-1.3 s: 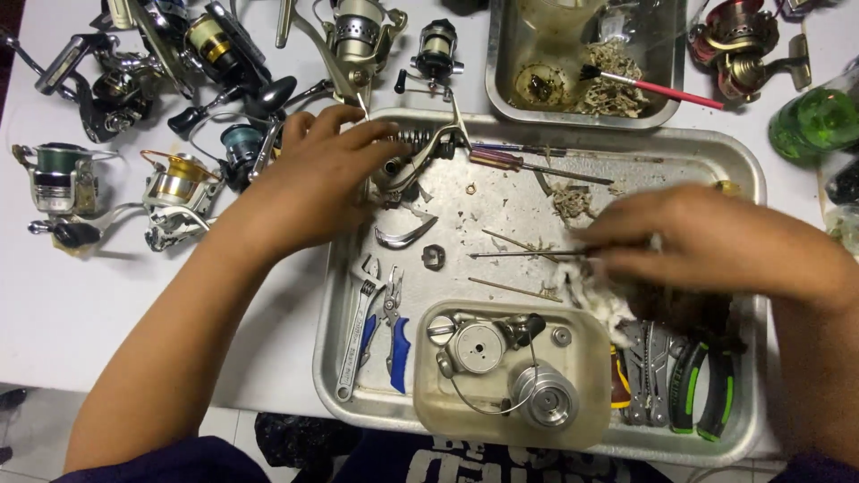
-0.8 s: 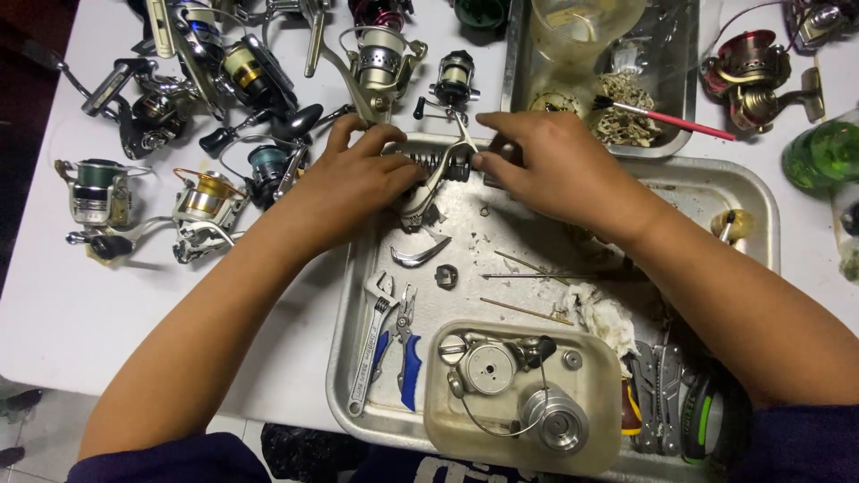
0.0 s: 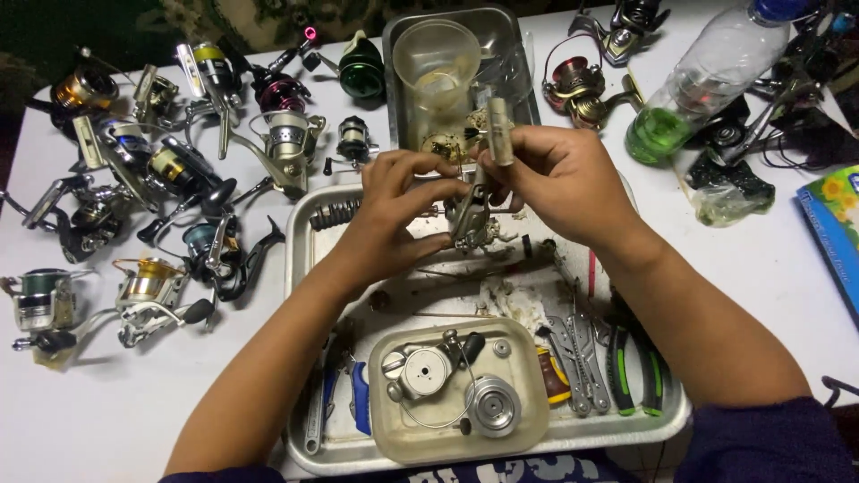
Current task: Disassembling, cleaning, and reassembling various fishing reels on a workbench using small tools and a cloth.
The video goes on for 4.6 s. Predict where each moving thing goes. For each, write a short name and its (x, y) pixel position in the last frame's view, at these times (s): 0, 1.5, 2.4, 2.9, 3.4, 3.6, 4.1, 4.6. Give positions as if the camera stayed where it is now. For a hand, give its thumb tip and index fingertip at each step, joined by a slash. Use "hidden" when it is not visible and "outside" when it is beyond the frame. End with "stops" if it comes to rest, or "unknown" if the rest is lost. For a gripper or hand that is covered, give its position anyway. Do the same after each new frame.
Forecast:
silver reel body: (474, 208) (459, 223) (449, 217) (430, 203) (438, 195) (444, 186) (457, 167) (466, 150)
left hand: (451, 238)/(465, 191) (456, 267)/(453, 211) (453, 256)/(435, 215) (436, 244)/(415, 194) (441, 227)/(427, 188) (440, 211)/(434, 180) (452, 228)/(457, 213) (444, 213)/(424, 213)
right hand: (482, 152)/(482, 164) (471, 175)/(458, 165) (474, 168)/(463, 171) (477, 175)/(466, 152) (442, 219)/(445, 188) (453, 207)/(450, 185) (464, 184)/(463, 166) (476, 159)/(465, 140)

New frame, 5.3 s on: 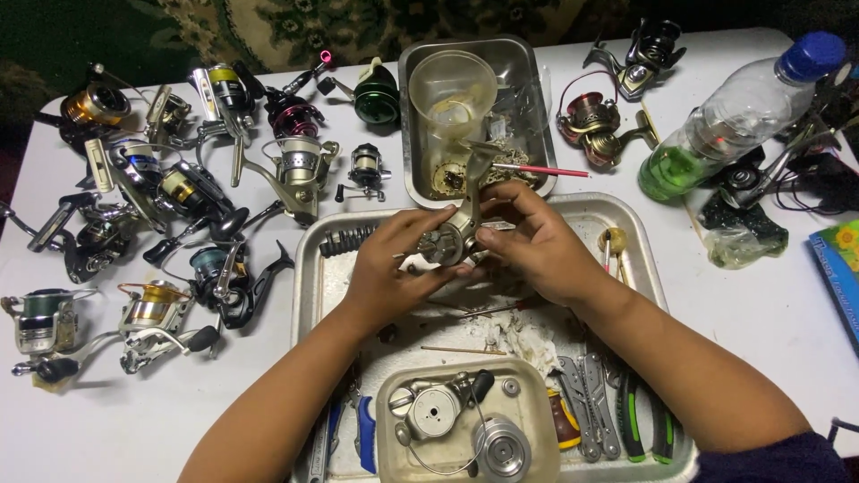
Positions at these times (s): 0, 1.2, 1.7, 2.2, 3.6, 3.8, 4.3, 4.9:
silver reel body: (456, 228) (426, 206) (408, 198) (417, 205) (439, 227) (439, 227) (438, 234) (425, 213)
left hand: (466, 269)/(450, 211) (409, 235)/(419, 205) (396, 221)/(398, 201) (410, 225)/(416, 192) (444, 268)/(445, 198) (443, 269)/(444, 200) (444, 265)/(447, 210) (433, 248)/(417, 177)
right hand: (480, 234)/(479, 197) (506, 212)/(497, 183) (519, 190)/(538, 237) (529, 225)/(482, 170) (467, 260)/(473, 242) (467, 257)/(474, 242) (467, 258)/(473, 242) (509, 214)/(483, 216)

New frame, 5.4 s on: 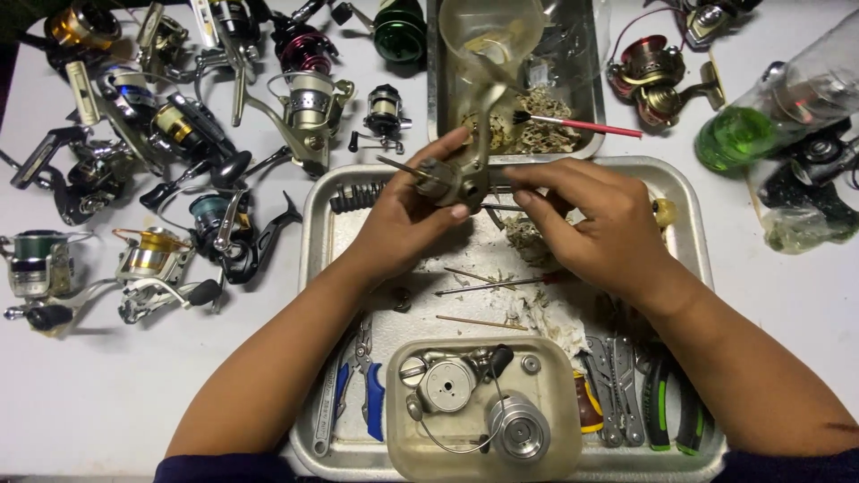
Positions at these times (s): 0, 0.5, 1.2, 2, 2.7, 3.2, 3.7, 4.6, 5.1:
silver reel body: (462, 174) (472, 203) (464, 193) (406, 151) (419, 186) (415, 187) (411, 188) hidden hidden
silver rotor with bail wire: (447, 385) (447, 385) (447, 385) (447, 385) (447, 385) (447, 385) (445, 395) (524, 310) (462, 386)
screwdriver with red and clear handle: (521, 282) (521, 282) (521, 282) (527, 282) (561, 294) (541, 304) stops
left hand: (472, 213)/(466, 134) (490, 241)/(499, 176) (482, 231)/(488, 176) (415, 169)/(399, 105) (410, 167)/(414, 166) unknown
right hand: (518, 199)/(509, 174) (505, 211)/(500, 200) (549, 186)/(522, 159) (563, 291)/(552, 272) (597, 295)/(590, 287) (506, 369)/(482, 339) (473, 399)/(461, 376) (556, 287)/(553, 264) (492, 368)/(480, 347)

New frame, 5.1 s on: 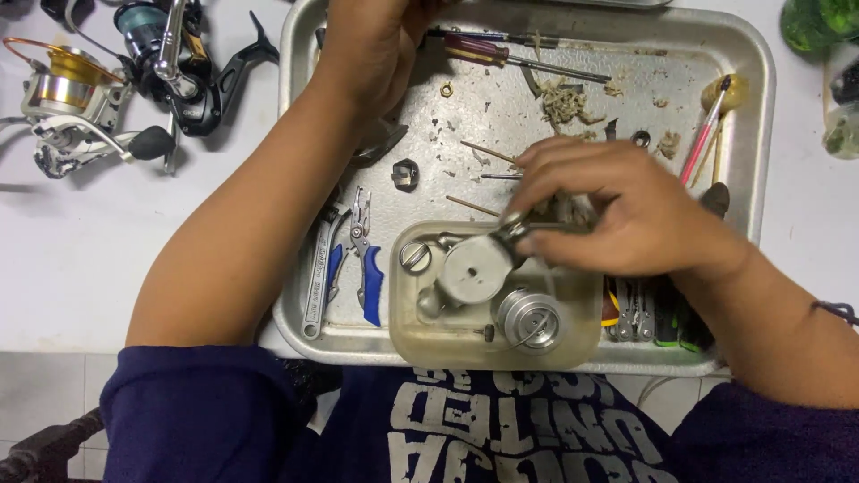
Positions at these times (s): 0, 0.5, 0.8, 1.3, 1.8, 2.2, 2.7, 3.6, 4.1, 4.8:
silver rotor with bail wire: (474, 271) (453, 292) stops
screwdriver with red and clear handle: (503, 176) (503, 176) (503, 176) (503, 176) (503, 176) (503, 176) (503, 176) (613, 169) (658, 152) (636, 46)
dirty wad of tissue: (562, 105) (562, 105) (562, 105) (562, 105) (555, 106) (548, 153) stops
right hand: (523, 247)/(510, 223) (492, 272)/(471, 265) (494, 274)/(470, 262) (667, 57)/outside (561, 109)/(569, 106) (560, 142)/(557, 159) outside (652, 187)/(637, 182) (689, 176)/(675, 154) (665, 119)/(643, 85)

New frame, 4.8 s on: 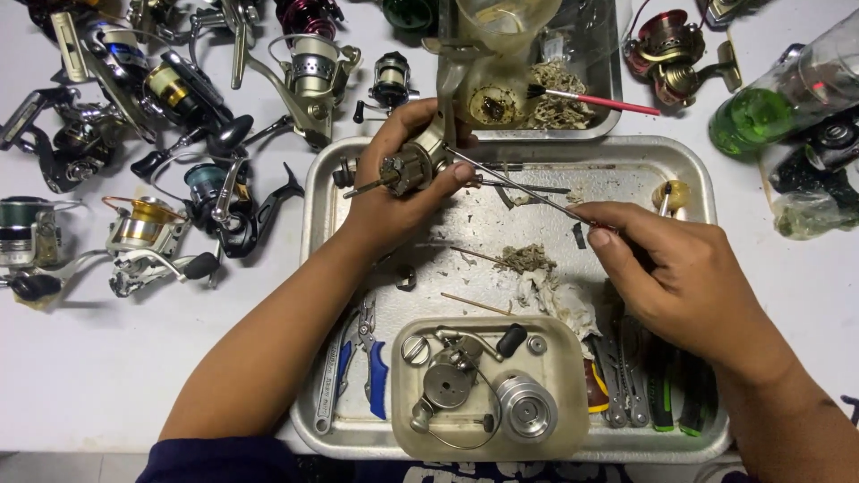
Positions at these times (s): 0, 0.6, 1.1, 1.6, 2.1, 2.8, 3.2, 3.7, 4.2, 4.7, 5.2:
silver reel body: (421, 150) (423, 154) (433, 166) (443, 184) (446, 193) (443, 192) (441, 190) (382, 128) (357, 121) stops
screwdriver with red and clear handle: (550, 203) (548, 211) (549, 226) (532, 220) (533, 227) (534, 228) (533, 225) (609, 224) (536, 274) stops
left hand: (469, 168)/(448, 108) (467, 169)/(443, 107) (479, 182)/(461, 113) (476, 194)/(470, 122) (474, 203)/(474, 131) (474, 201)/(472, 132) (474, 196)/(471, 131) (430, 126)/(409, 81) (375, 101)/(365, 53) (369, 97)/(360, 51) (368, 101)/(361, 54)
right hand: (596, 240)/(578, 213) (592, 249)/(571, 220) (590, 257)/(544, 228) (577, 262)/(542, 224) (579, 277)/(549, 230) (585, 278)/(551, 231) (581, 273)/(546, 226) (628, 242)/(589, 209) (562, 299)/(546, 277) (566, 180)/(556, 170) (522, 164)/(523, 186)

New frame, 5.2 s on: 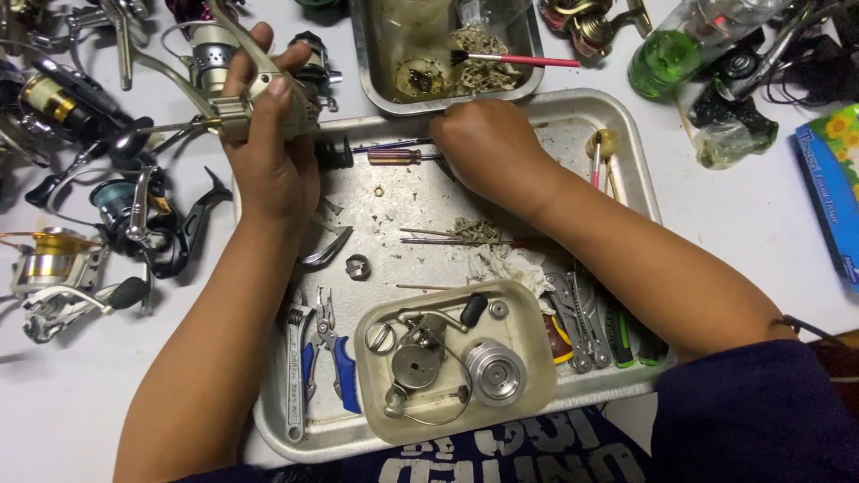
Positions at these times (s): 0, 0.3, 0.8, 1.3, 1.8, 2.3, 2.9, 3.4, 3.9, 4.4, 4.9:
small dark screwdriver bit: hidden hidden hidden (594, 161) (578, 194) (579, 199) (590, 206) (591, 208) (587, 206) (580, 221) (585, 217)
right hand: (460, 135)/(465, 157) (444, 132)/(466, 144) (457, 132)/(464, 150) (604, 175)/(589, 161) (577, 208)/(573, 191) (581, 214)/(572, 195) (584, 221)/(563, 209) (579, 221)/(566, 217) (575, 225)/(569, 205) (581, 256)/(562, 234) (580, 307)/(587, 219)

